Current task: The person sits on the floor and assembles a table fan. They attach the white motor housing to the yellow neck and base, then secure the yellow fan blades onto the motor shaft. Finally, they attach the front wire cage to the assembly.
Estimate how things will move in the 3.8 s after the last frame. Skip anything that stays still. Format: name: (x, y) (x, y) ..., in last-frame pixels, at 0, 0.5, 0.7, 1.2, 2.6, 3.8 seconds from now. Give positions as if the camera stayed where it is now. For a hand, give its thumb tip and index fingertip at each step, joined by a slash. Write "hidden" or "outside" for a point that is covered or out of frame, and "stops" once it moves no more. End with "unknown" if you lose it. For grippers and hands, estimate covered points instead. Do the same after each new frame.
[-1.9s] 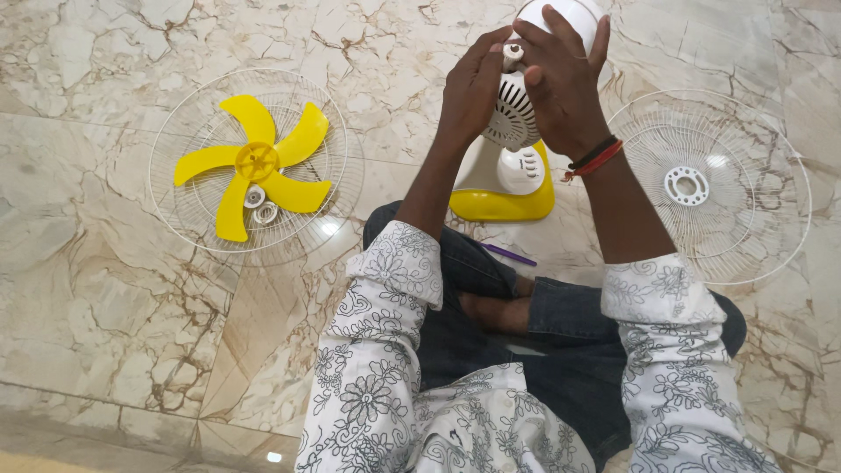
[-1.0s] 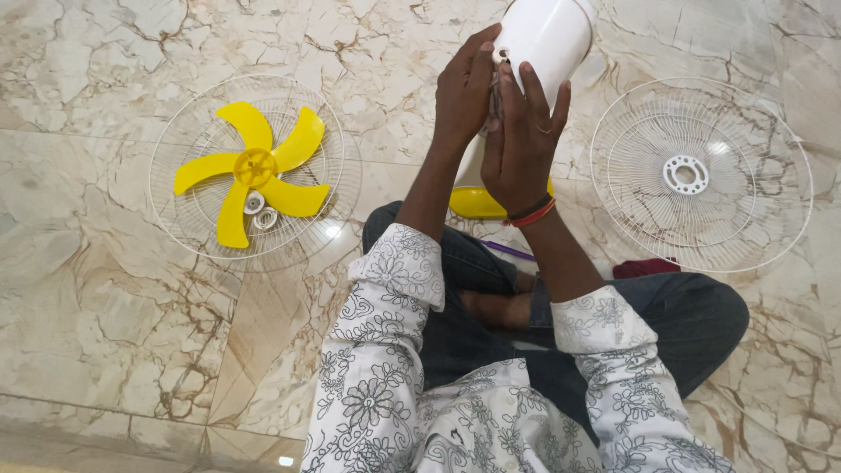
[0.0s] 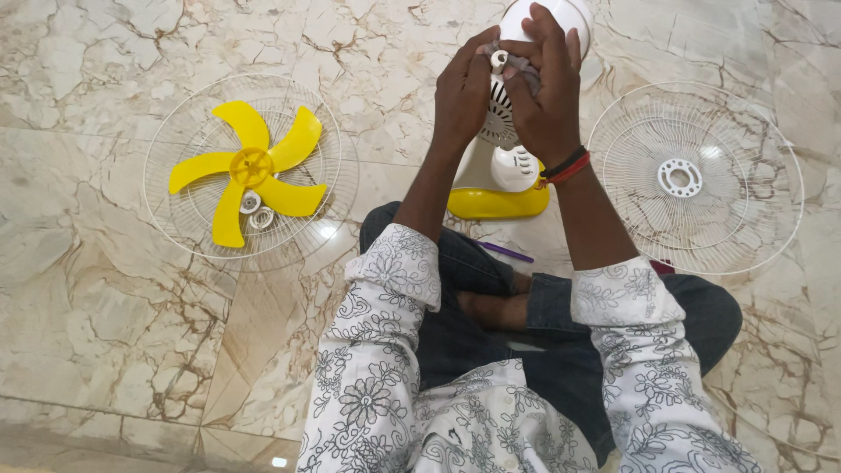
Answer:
small grey-purple cloth: (519, 66) (522, 70) (515, 74) (504, 89) (521, 66) (528, 60)
left hand: (479, 50)/(494, 29) (483, 55)/(495, 45) (477, 63)/(485, 60) (486, 86)/(487, 80) (508, 78)/(503, 49) (516, 56)/(513, 42)
right hand: (510, 69)/(529, 14) (502, 88)/(535, 25) (501, 102)/(522, 57) (501, 110)/(511, 85) (529, 69)/(541, 58) (526, 62)/(533, 56)

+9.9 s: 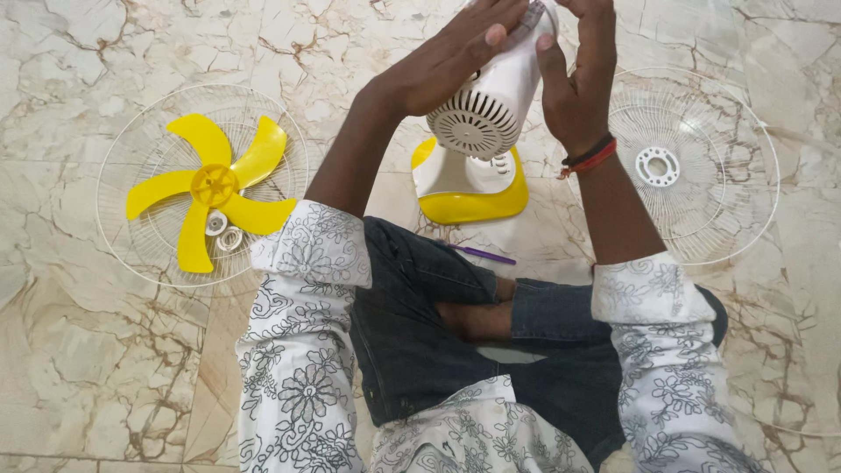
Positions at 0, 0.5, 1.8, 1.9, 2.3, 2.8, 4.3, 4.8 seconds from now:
table fan body with white motor housing: (491, 89) (499, 77) (511, 82) (496, 68) (479, 62) (488, 56) (480, 50) (488, 50)
small grey-purple cloth: (530, 18) (504, 3) (522, 13) (510, 17) (481, 42) (439, 34) hidden (420, 9)
left hand: (499, 41)/outside (457, 28)/outside (540, 130)/(530, 29) (534, 124)/(537, 21) (495, 115)/(522, 55) (488, 115)/(479, 48) (396, 35)/(419, 9) (414, 11)/outside
right hand: (548, 40)/outside (549, 28)/outside (549, 23)/outside (546, 26)/outside (539, 28)/outside (515, 38)/(546, 1) (525, 6)/outside (533, 6)/outside

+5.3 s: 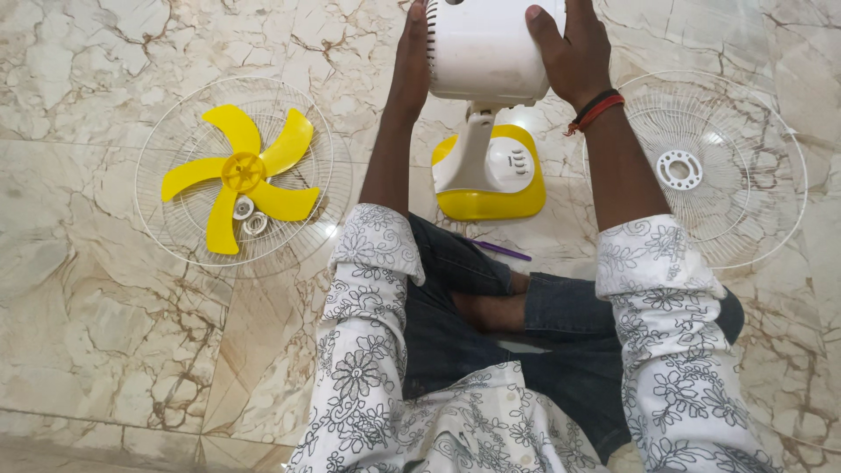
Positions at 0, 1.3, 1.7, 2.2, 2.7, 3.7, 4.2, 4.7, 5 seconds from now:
small grey-purple cloth: hidden (426, 102) (414, 86) (408, 51) (415, 96) (399, 73) (410, 68) (405, 25) (394, 45)
left hand: (415, 16)/outside (420, 50)/(439, 54) (411, 67)/(423, 70) (401, 12)/(416, 19) (416, 53)/(427, 55) (385, 49)/(402, 50) (415, 17)/(429, 22) outside (368, 24)/(384, 22)

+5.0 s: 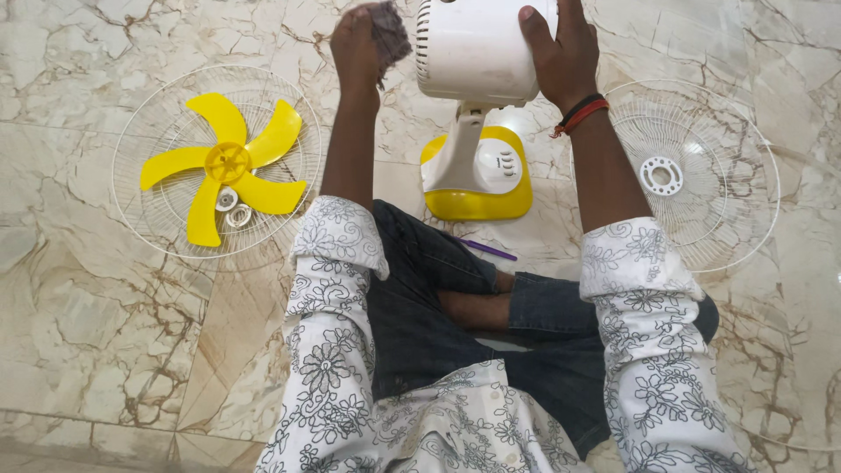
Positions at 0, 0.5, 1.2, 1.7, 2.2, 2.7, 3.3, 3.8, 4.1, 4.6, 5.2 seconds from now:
small grey-purple cloth: (389, 35) (405, 59) (407, 59) (409, 60) (417, 97) (405, 26) (408, 29) (393, 13) (390, 15) (403, 62) (414, 65)
left hand: (363, 12)/(379, 11) (398, 47)/(414, 39) (396, 33)/(408, 22) (404, 81)/(403, 46) (407, 52)/(427, 52) outside outside outside outside/(418, 8) (395, 38)/(404, 32) (422, 81)/(406, 36)

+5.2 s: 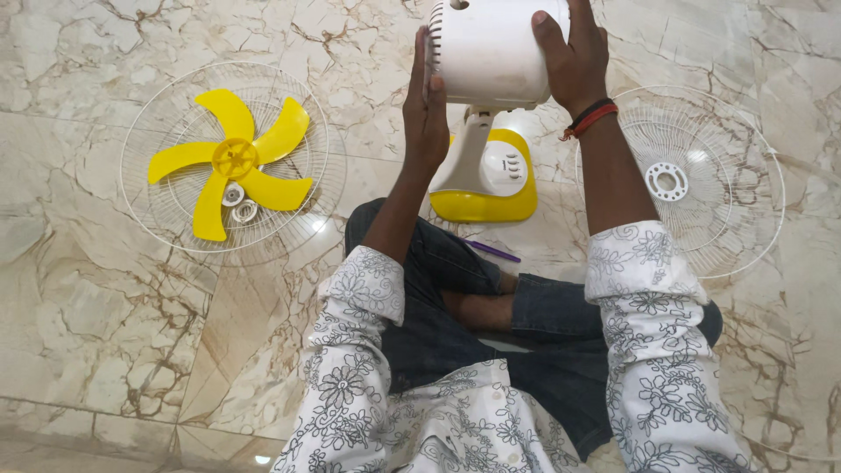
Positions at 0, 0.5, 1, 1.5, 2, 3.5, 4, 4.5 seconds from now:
table fan body with white motor housing: (491, 58) (489, 56) (489, 56) (485, 57) (484, 55) (482, 64) (483, 73) (480, 66)
small grey-purple cloth: (428, 63) (425, 21) (423, 74) (416, 57) hidden (465, 118) (470, 127) (457, 115)
left hand: (436, 79)/(422, 34) (419, 19)/(435, 9) (442, 95)/(417, 65) (408, 28)/(430, 36) (428, 4)/(449, 20) (477, 139)/(458, 110) (475, 148)/(454, 122) (452, 130)/(455, 116)
right hand: (539, 17)/outside (540, 19)/outside (540, 19)/outside (538, 23)/outside (538, 21)/outside (533, 22)/(544, 19) (535, 32)/(545, 34) (538, 26)/(544, 25)

